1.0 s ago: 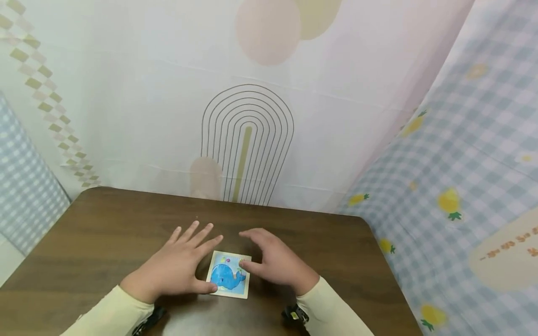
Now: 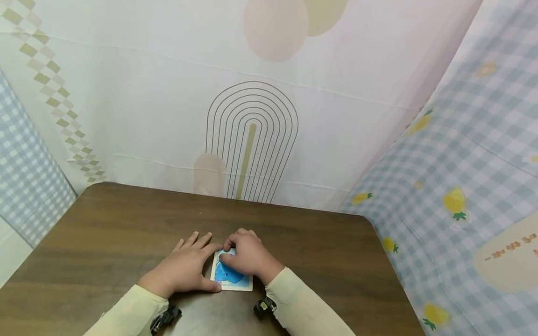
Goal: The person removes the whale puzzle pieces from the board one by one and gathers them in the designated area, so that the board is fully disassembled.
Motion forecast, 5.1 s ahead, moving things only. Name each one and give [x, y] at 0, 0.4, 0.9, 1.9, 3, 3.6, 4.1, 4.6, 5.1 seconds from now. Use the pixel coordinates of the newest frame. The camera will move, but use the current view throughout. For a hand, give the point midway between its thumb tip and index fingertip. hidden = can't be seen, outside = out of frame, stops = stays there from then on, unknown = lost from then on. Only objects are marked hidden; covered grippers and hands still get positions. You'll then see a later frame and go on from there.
pale blue corner puzzle piece: [222, 256] [222, 256] [221, 256] [221, 254] [222, 255] [222, 256] [239, 247] [275, 234] [285, 239]
right hand: [225, 254] [225, 257] [226, 261] [227, 259] [226, 259] [225, 254] [243, 242] [279, 227] [287, 233]

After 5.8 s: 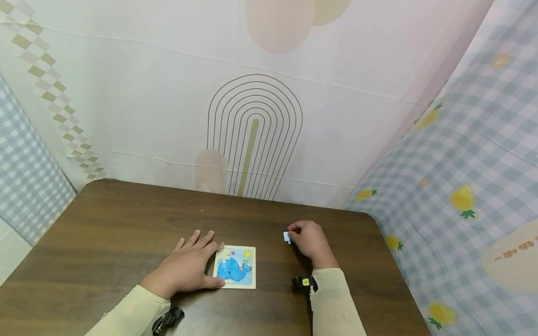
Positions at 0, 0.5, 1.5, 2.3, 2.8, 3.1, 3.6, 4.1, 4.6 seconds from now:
right hand: [290, 232] [287, 231] [286, 230] [243, 250] [237, 256] [234, 256] [233, 253] stops

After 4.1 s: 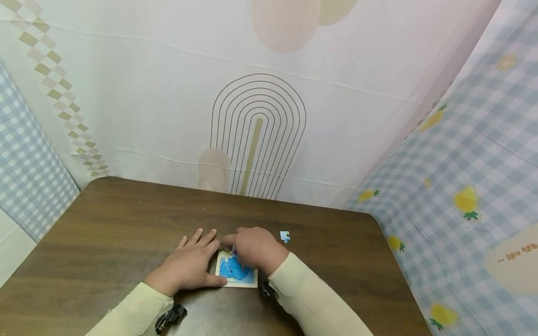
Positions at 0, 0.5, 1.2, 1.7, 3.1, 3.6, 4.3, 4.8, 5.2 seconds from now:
puzzle piece with purple spot: [235, 250] [235, 251] [235, 252] [239, 249] [295, 232] [301, 232] stops
right hand: [234, 252] [232, 252] [235, 248] [239, 245] [300, 228] [306, 228] [306, 230] [305, 228] [292, 226]

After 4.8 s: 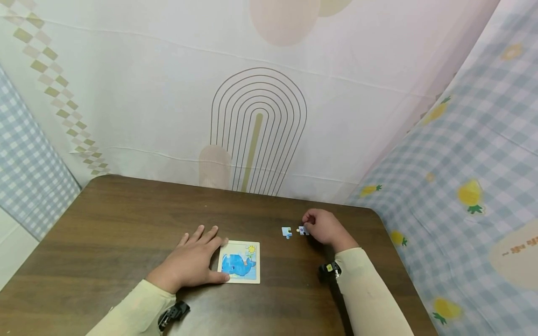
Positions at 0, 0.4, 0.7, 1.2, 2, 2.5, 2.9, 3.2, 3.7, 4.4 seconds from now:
right hand: [307, 224] [294, 222] [272, 238] [255, 250] [249, 255] stops

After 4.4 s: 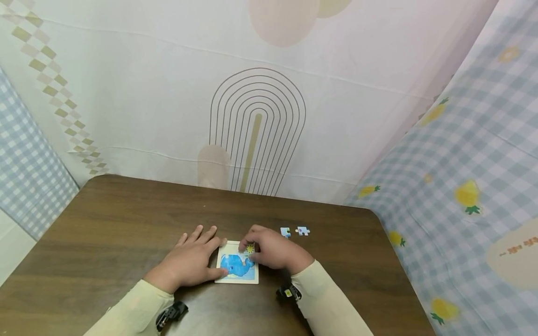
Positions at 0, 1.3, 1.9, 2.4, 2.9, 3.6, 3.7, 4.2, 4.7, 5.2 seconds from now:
puzzle piece with yellow sun: [250, 249] [287, 221] [310, 215] [320, 218] [322, 221] [318, 228] stops
right hand: [247, 254] [290, 217] [314, 209] [325, 210] [328, 215] [324, 224] stops

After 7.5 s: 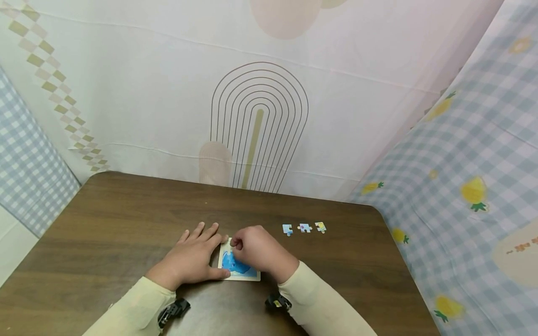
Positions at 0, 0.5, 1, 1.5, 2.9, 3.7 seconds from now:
blue whale-head puzzle piece: [228, 258] [228, 257] [228, 257] [228, 257] [230, 262] [238, 262]
right hand: [237, 249] [231, 260] [230, 261] [230, 260] [233, 262] [238, 265]

